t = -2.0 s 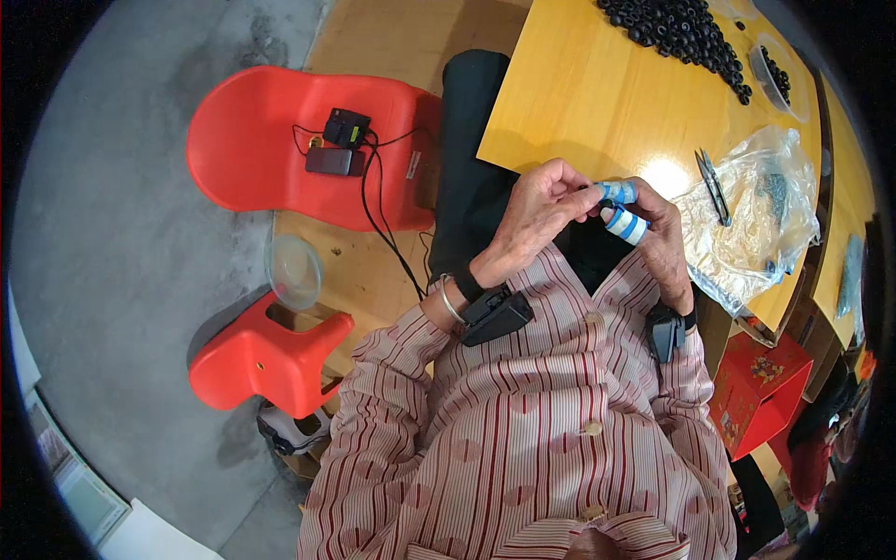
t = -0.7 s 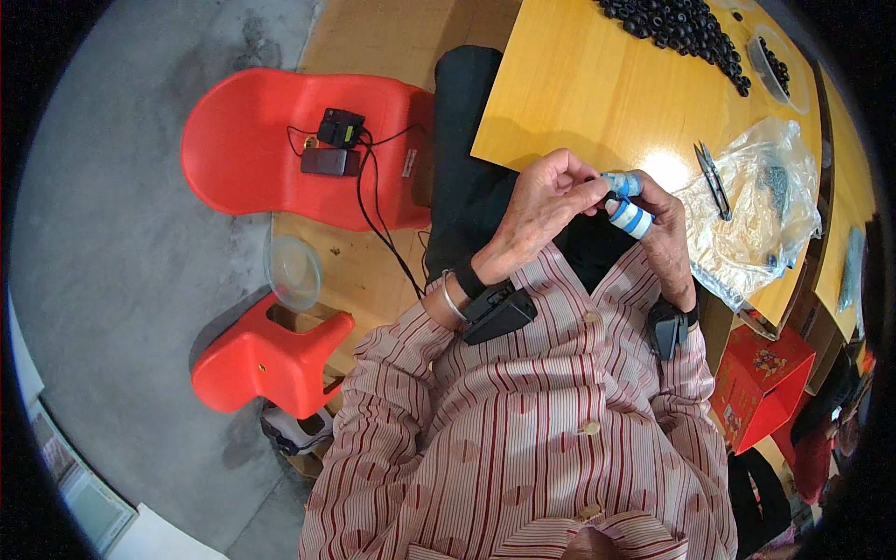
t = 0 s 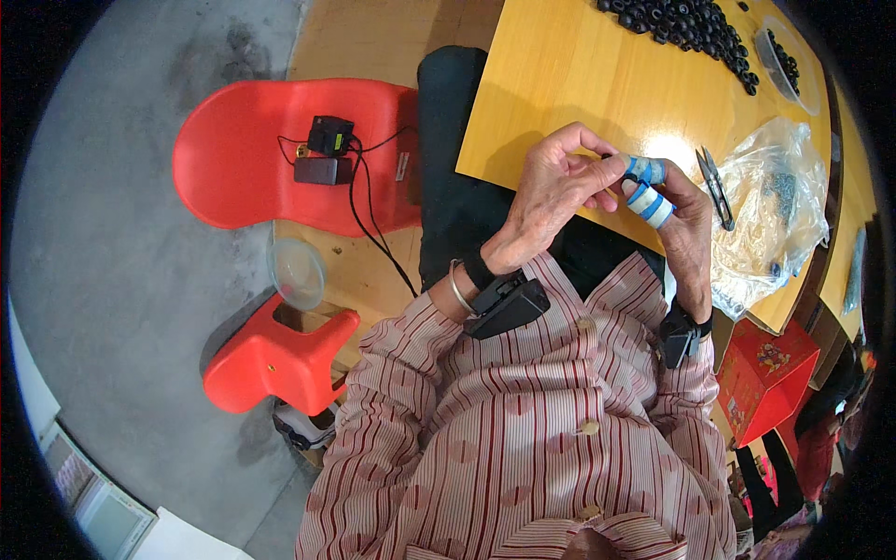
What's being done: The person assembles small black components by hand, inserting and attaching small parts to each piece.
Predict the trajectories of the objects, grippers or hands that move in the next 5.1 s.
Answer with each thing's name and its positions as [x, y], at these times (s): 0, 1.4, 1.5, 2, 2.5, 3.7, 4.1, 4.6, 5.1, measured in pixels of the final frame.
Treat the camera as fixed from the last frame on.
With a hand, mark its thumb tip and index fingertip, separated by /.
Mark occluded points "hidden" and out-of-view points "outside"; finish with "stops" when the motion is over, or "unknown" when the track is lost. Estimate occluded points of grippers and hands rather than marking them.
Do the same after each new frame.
black plastic barrel housing: [629, 179] [608, 179] [608, 181] [608, 187] [602, 178] [608, 181] [608, 183] [609, 186] [612, 191]
small black plastic plunger: hidden hidden hidden hidden [629, 167] [625, 182] [621, 188] [617, 191] [620, 198]
left hand: [621, 163]/[614, 161] [606, 155]/[612, 156] [606, 156]/[613, 156] [609, 162]/[620, 160] [598, 155]/[609, 163] [599, 163]/[610, 171] [604, 174]/[608, 171] [608, 194]/[611, 173] [612, 195]/[616, 175]
right hand: [623, 190]/[625, 172] [643, 176]/[640, 145] [643, 172]/[639, 140] [626, 172]/[620, 135] [644, 171]/[635, 141] [640, 187]/[637, 153] [638, 196]/[635, 161] [632, 199]/[632, 170] [626, 210]/[633, 183]

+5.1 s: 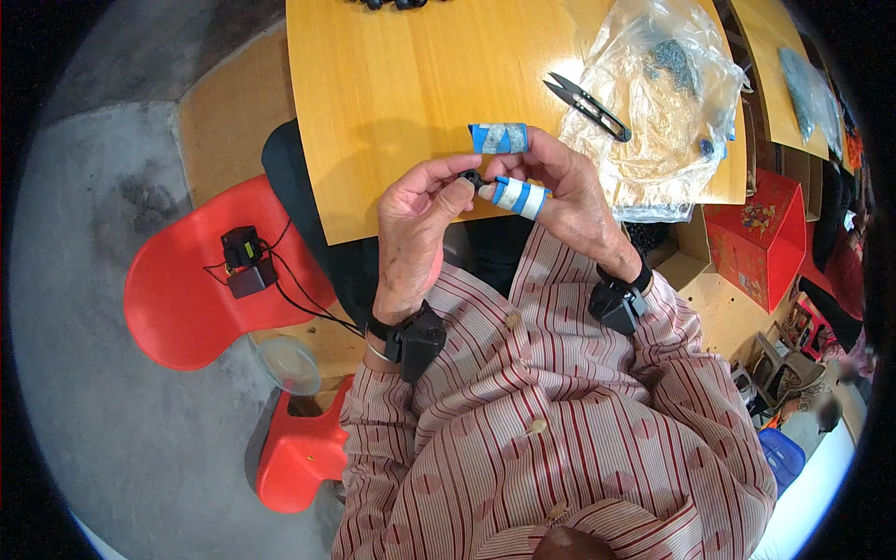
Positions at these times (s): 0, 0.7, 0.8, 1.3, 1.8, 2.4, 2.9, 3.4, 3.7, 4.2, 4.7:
black plastic barrel housing: [470, 179] [472, 185] [471, 185] [467, 182] [464, 182] [461, 181] [470, 186] [476, 191] [482, 193] stops
small black plastic plunger: [480, 182] [481, 193] [480, 194] [474, 194] [472, 195] [471, 196] [480, 204] [484, 207] [490, 209] stops
left hand: [469, 185]/[469, 159] [458, 180]/[473, 154] [458, 180]/[473, 154] [457, 180]/[466, 154] [468, 188]/[469, 157] [462, 189]/[463, 154] [473, 194]/[475, 164] [480, 199]/[451, 143] [481, 201]/[451, 142] [478, 199]/[458, 145] [474, 200]/[459, 148]
right hand: [491, 190]/[489, 158] [491, 201]/[499, 161] [494, 203]/[500, 163] [500, 208]/[486, 158] [493, 219]/[486, 190] [508, 213]/[507, 168] [504, 210]/[498, 168] [514, 205]/[496, 179] [507, 213]/[497, 181] [494, 227]/[498, 187] [494, 225]/[496, 186]

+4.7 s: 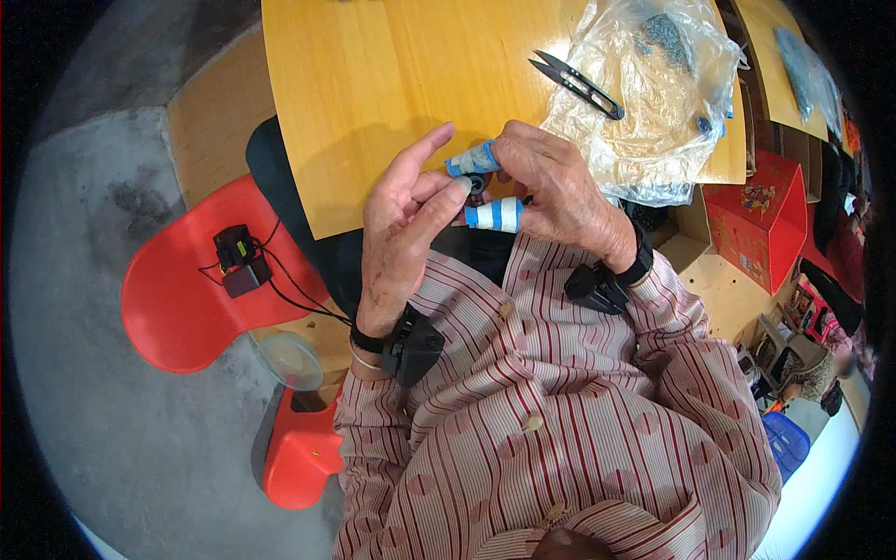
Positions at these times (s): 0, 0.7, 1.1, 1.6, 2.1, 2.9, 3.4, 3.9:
left hand: [463, 185]/[445, 133] [462, 196]/[466, 149] [469, 201]/[472, 166] [465, 201]/[470, 176] [462, 202]/[467, 178] [444, 212]/[483, 193] [451, 211]/[483, 196] [455, 216]/[466, 181]
right hand: [485, 210]/[485, 170] [481, 217]/[502, 174] [488, 215]/[506, 174] [478, 221]/[488, 176] [475, 218]/[487, 177] [475, 234]/[476, 188] [477, 232]/[480, 190] [476, 228]/[488, 189]

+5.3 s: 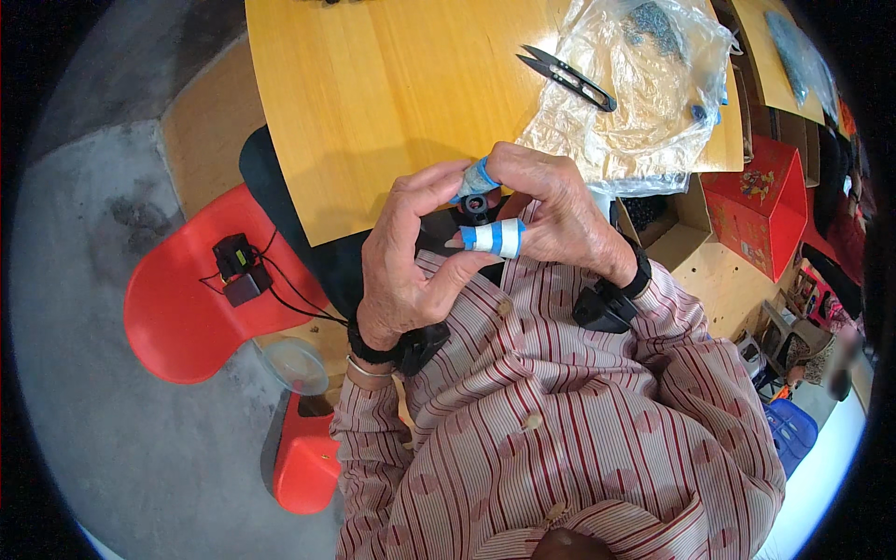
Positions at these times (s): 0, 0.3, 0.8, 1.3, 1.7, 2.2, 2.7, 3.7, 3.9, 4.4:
black plastic barrel housing: [475, 204] [471, 205] [469, 197] [473, 202] [468, 215] stops
left hand: [491, 250]/[457, 182] [488, 248]/[452, 179] [485, 241]/[450, 178] [486, 246]/[453, 182] [486, 256]/[454, 190] [457, 238]/[471, 200] [450, 236]/[471, 216] [487, 274]/[455, 188] [498, 272]/[464, 187] [502, 265]/[468, 184]
right hand: [470, 240]/[474, 193] [469, 240]/[478, 194] [466, 232]/[472, 185] [468, 238]/[476, 196] [471, 244]/[479, 203] [470, 250]/[461, 207] [470, 264]/[466, 217] [471, 253]/[476, 208] stops

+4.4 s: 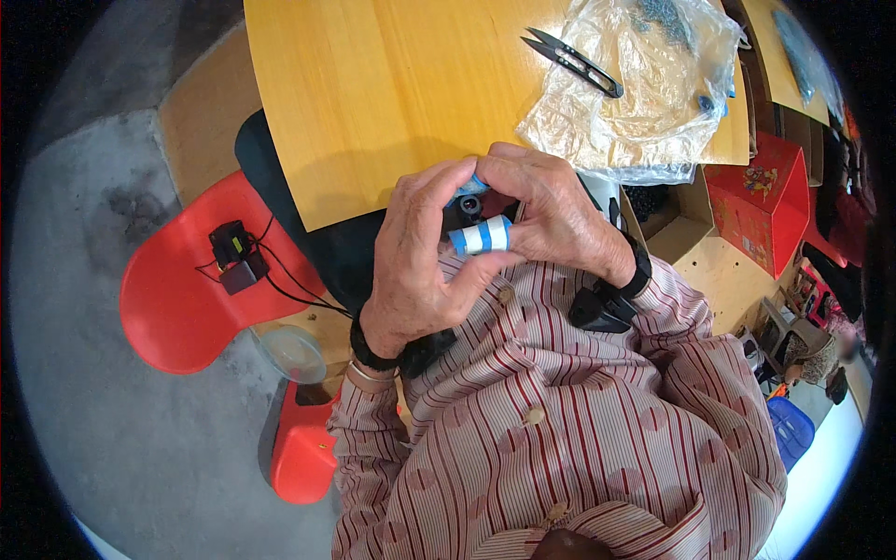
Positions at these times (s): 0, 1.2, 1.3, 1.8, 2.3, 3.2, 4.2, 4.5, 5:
black plastic barrel housing: [470, 204] [488, 198] [510, 198] hidden hidden hidden hidden hidden hidden
small black plastic plunger: [473, 217] [489, 209] [510, 210] hidden hidden hidden hidden hidden hidden
small black plastic plunger: hidden hidden hidden hidden hidden hidden [461, 110] [443, 118] [449, 113]
left hand: [504, 253]/[470, 168] [526, 256]/[492, 163] [525, 254]/[499, 159] [430, 175]/[430, 140] [439, 154]/[437, 119] [464, 119]/[465, 103] [444, 128]/[443, 104] [447, 122]/[439, 110] [453, 119]/[443, 109]
right hand: [476, 234]/[479, 196] [494, 227]/[503, 192] [517, 224]/[529, 189] [676, 221]/[679, 205] [748, 189]/[756, 175] outside [470, 118]/[467, 89] [618, 64]/[619, 34] [681, 77]/[680, 59]

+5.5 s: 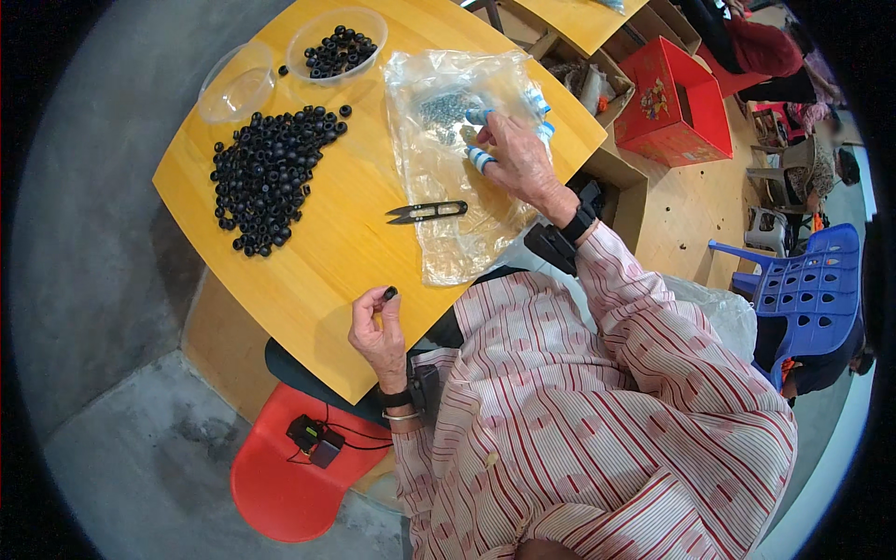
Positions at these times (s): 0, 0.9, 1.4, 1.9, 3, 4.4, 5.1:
small black plastic plunger: [389, 294] [395, 291] [403, 287] [409, 287] hidden [397, 290] [380, 297]
black plastic barrel housing: hidden hidden hidden hidden hidden [350, 202] [380, 293]
right hand: [484, 153]/[488, 139] [460, 212]/[444, 177] [425, 281]/[402, 248] [425, 283]/[399, 253] [422, 302]/[405, 291] [362, 203]/[340, 190] [400, 294]/[377, 252]

